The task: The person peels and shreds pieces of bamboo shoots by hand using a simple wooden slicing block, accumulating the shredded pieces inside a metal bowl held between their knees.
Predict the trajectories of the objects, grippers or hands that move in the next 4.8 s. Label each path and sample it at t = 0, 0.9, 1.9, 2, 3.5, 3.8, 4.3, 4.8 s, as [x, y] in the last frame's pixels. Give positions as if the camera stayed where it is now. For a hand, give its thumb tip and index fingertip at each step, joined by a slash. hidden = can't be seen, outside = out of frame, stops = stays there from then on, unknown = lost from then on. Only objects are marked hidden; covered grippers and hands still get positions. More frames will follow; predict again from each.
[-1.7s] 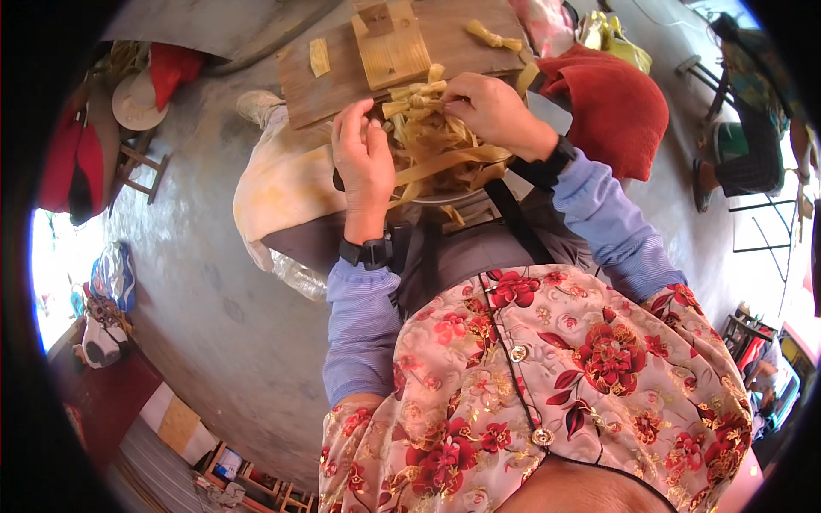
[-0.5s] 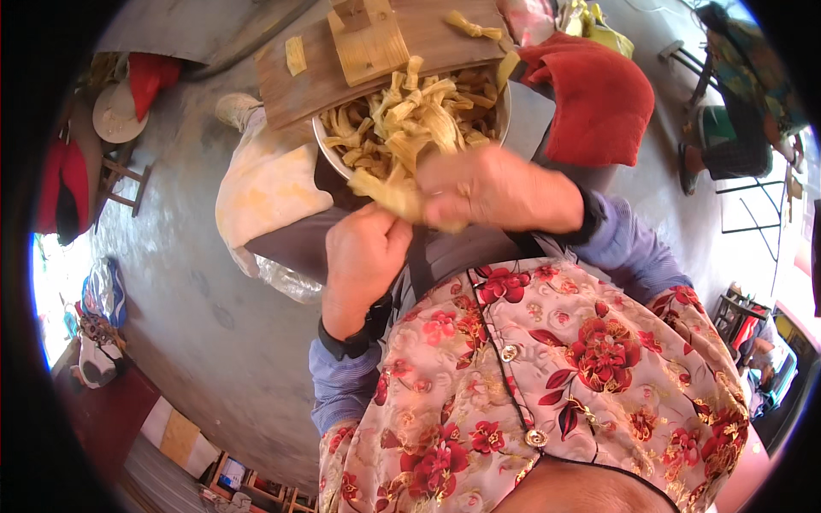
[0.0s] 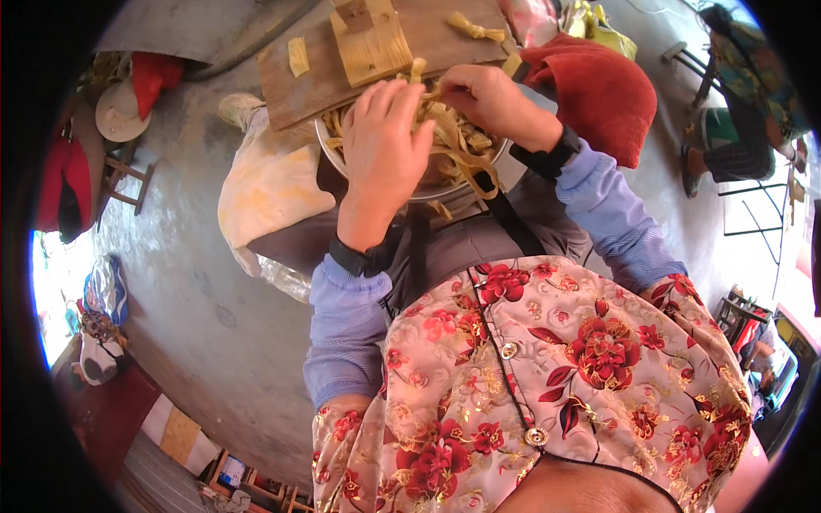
long yellow bamboo shoot strip: [464, 163] [420, 152] stops
short knotted yellow strip: hidden hidden [394, 83] [393, 84] [371, 85] [355, 84] [388, 74] [380, 73]
left hand: [420, 106]/[409, 104] [419, 179]/[418, 176] [368, 93]/[365, 90] [368, 93]/[365, 90] [368, 101]/[385, 104] [344, 85]/[360, 69] [377, 92]/[382, 86] [366, 72]/[362, 65]
right hand: [451, 95]/[449, 94] [457, 125]/[457, 128] [422, 72]/[423, 62] [423, 72]/[423, 63] [410, 85]/[402, 75] [388, 119]/[385, 88] [405, 64]/[398, 38] [391, 56]/[386, 65]

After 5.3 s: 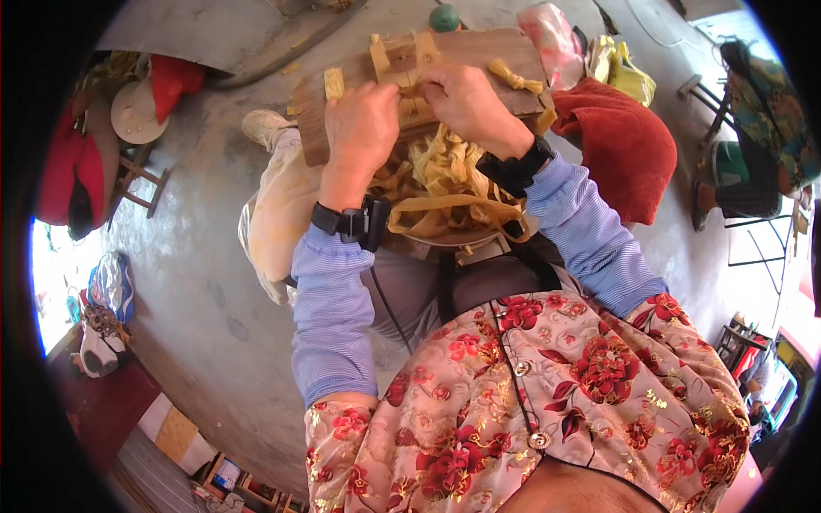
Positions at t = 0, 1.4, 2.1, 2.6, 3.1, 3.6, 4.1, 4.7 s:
long yellow bamboo shoot strip: [455, 201] [455, 201] [455, 201] [455, 201] [455, 201] [465, 186] [477, 213] [455, 271]
short knotted yellow strip: hidden [426, 134] [417, 105] [414, 100] hidden hidden hidden hidden
left hand: [393, 98]/[389, 95] [411, 149]/[407, 113] [410, 117]/[405, 107] [404, 108]/[402, 109] [392, 158]/[385, 150] [440, 172]/[449, 187] [429, 174]/[444, 170] [341, 282]/[352, 281]
right hand: [425, 86]/[418, 81] [448, 132]/[440, 130] [433, 103]/[427, 101] [427, 103]/[423, 100] [474, 58]/[467, 27] [467, 166]/[468, 165] [494, 157]/[485, 141] [565, 252]/[568, 245]

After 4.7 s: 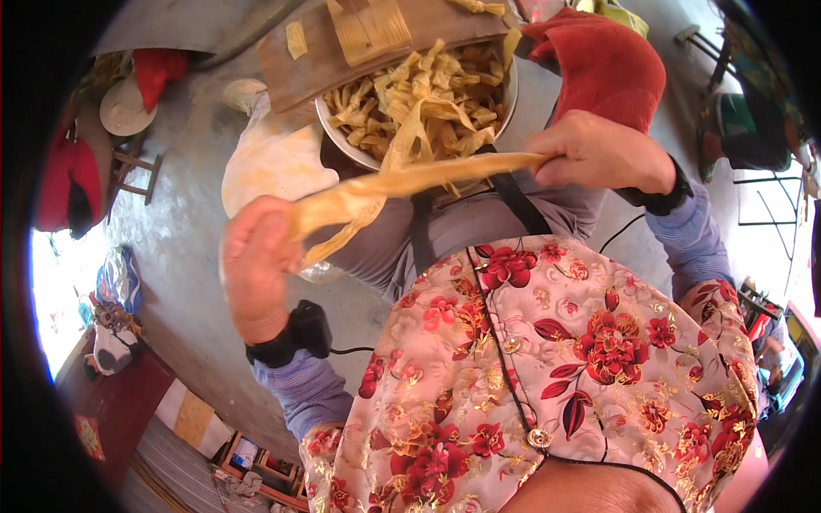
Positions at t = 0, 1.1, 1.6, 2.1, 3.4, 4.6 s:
long yellow bamboo shoot strip: [398, 182] [451, 136] [455, 83] [453, 130] [446, 93] [429, 125]
left hand: [289, 210]/[306, 212] [445, 74]/[437, 100] [457, 83]/[466, 73] [443, 130]/[451, 141] [445, 110]/[442, 79] [404, 111]/[391, 122]
right hand: [545, 175]/[549, 168] [444, 152]/[444, 166] [462, 69]/[441, 29] [478, 154]/[462, 124] [446, 86]/[429, 96] [454, 100]/[449, 84]

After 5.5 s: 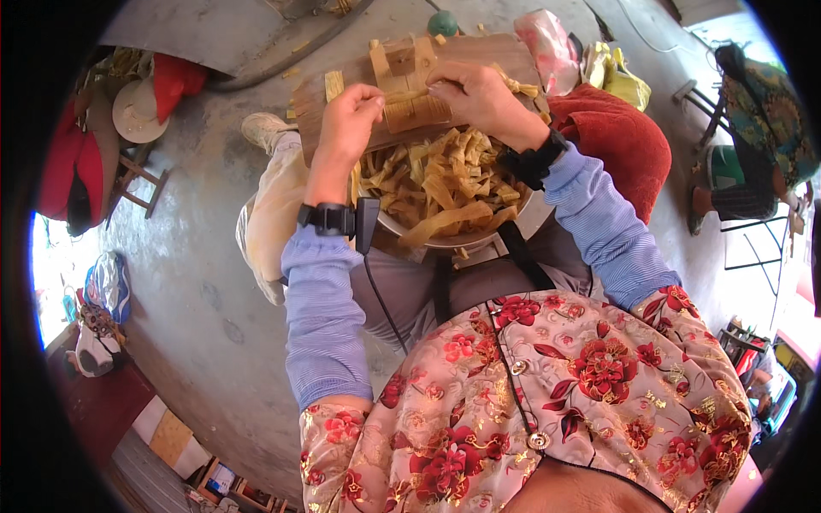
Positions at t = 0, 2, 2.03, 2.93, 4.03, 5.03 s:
long yellow bamboo shoot strip: [443, 221] [459, 150] [458, 151] [461, 171] [372, 178] [482, 232]
left hand: [383, 96]/[385, 95] [456, 174]/[459, 172] [452, 171]/[454, 168] [448, 194]/[457, 206] [375, 109]/[380, 107] [500, 244]/[504, 251]
right hand: [434, 88]/[434, 84] [459, 141]/[460, 133] [459, 145]/[462, 141] [485, 124]/[485, 117] [446, 123]/[431, 110] [476, 210]/[484, 205]

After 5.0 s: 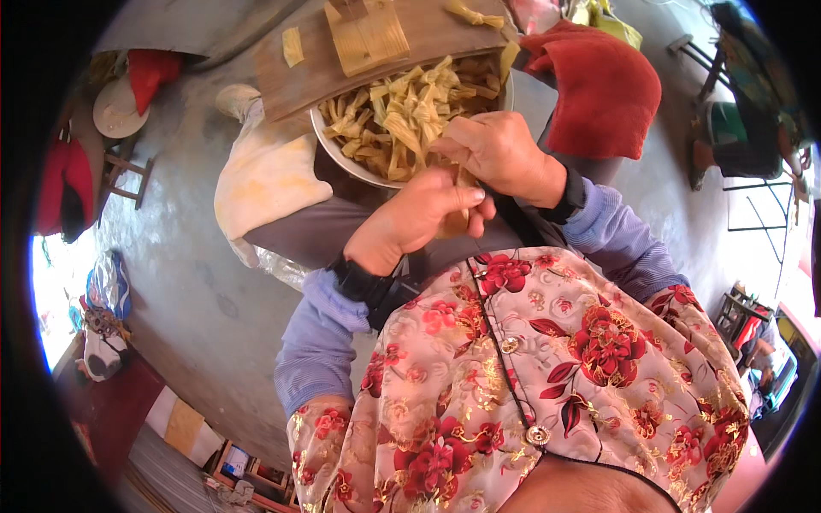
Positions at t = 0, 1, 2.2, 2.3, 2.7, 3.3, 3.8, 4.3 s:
long yellow bamboo shoot strip: [454, 173] [446, 95] [422, 89] [415, 87] [356, 138] [374, 151] [415, 172] [445, 74]
left hand: [474, 185]/[480, 192] [426, 117]/[431, 114] [403, 99]/[395, 100] [400, 96]/[392, 98] [340, 57]/[346, 55] [343, 68]/[344, 72] [408, 75]/[426, 93] [455, 117]/[454, 101]
right hand: [447, 150]/[455, 145] [445, 97]/[448, 97] [424, 68]/[418, 73] [423, 72]/[418, 78] [403, 27]/[398, 33] [417, 65]/[407, 41] [410, 163]/[411, 191] [450, 75]/[448, 62]

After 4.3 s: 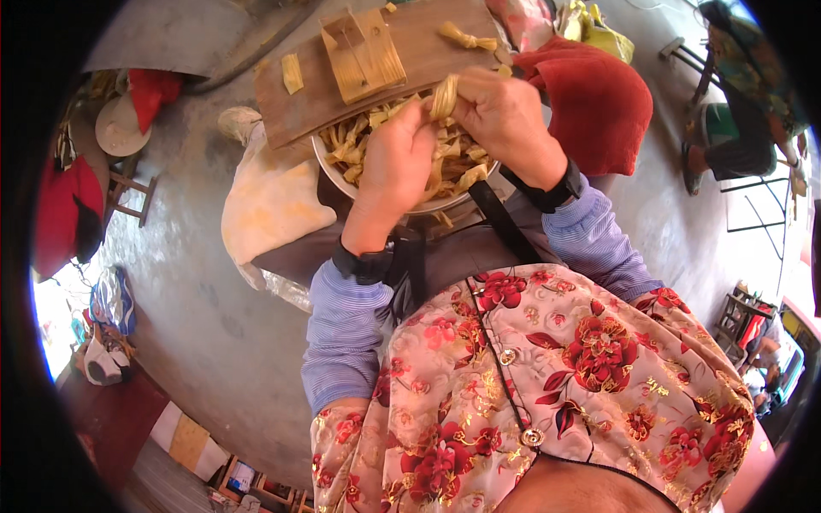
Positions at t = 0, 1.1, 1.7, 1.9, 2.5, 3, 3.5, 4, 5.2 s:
long yellow bamboo shoot strip: [444, 100] [449, 99] [429, 125] [425, 124] [367, 143] [381, 105] [480, 216] [432, 91] [439, 121]
left hand: [455, 143]/[454, 127] [458, 102]/[445, 89] [418, 135]/[409, 129] [418, 125]/[411, 121] [349, 76]/[355, 74] [362, 99]/[364, 98] [427, 262]/[433, 235] [446, 116]/[451, 99] [436, 146]/[446, 152]
right hand: [449, 100]/[446, 88] [459, 103]/[459, 99] [439, 92]/[432, 72] [434, 116]/[423, 113] [406, 55]/[407, 49] [393, 76]/[400, 69] [483, 133]/[475, 131] [435, 104]/[430, 92] [452, 86]/[449, 85]

